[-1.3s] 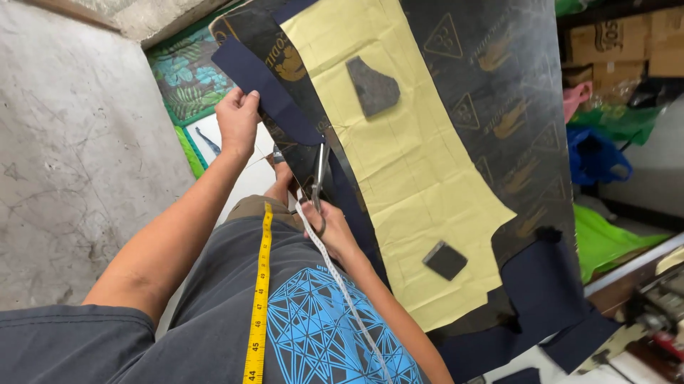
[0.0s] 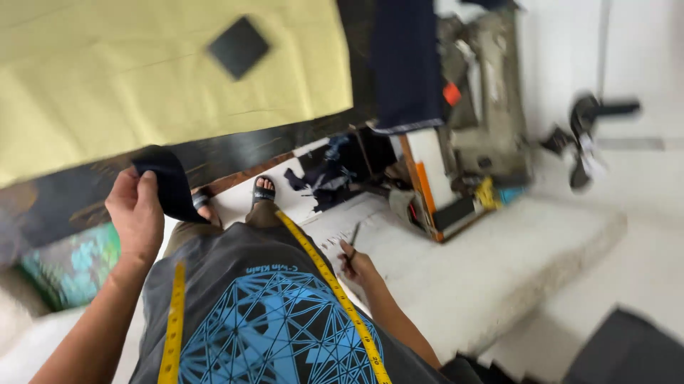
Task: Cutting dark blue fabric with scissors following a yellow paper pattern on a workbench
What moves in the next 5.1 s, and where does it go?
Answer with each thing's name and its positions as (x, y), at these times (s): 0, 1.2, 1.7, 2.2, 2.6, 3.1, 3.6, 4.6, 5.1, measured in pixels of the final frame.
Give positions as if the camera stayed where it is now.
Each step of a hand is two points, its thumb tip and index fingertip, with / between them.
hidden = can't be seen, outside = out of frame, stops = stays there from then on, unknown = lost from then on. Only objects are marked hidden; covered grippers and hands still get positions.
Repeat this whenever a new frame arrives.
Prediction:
metal tailor's scissors: (352, 247) (364, 232) (330, 218) (266, 191) (54, 223) outside outside outside outside
wide dark blue fabric offcut: (171, 186) (519, 124) hidden hidden hidden hidden hidden hidden hidden
left hand: (146, 173)/(153, 182) (500, 137)/(526, 118) (251, 129)/(247, 114) outside outside outside outside outside outside

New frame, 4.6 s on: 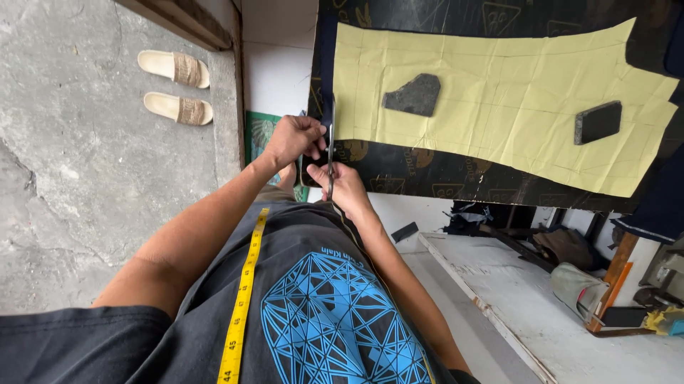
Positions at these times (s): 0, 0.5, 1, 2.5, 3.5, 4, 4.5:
metal tailor's scissors: (331, 153) (331, 146) (332, 132) (335, 94) (439, 233) (516, 293) (567, 226)
narrow dark blue fabric strip: (326, 78) (325, 76) (326, 75) (328, 69) (255, 186) (349, 201) hidden
left hand: (323, 131)/(326, 137) (319, 132)/(321, 140) (319, 134)/(320, 141) (325, 132)/(322, 146) (255, 214)/(247, 218) (343, 228)/(335, 228) (504, 190)/(481, 187)
right hand: (308, 166)/(317, 177) (311, 158)/(319, 171) (310, 145)/(319, 160) (311, 94)/(322, 114) (412, 244)/(424, 250) (503, 289)/(496, 292) (549, 233)/(545, 238)

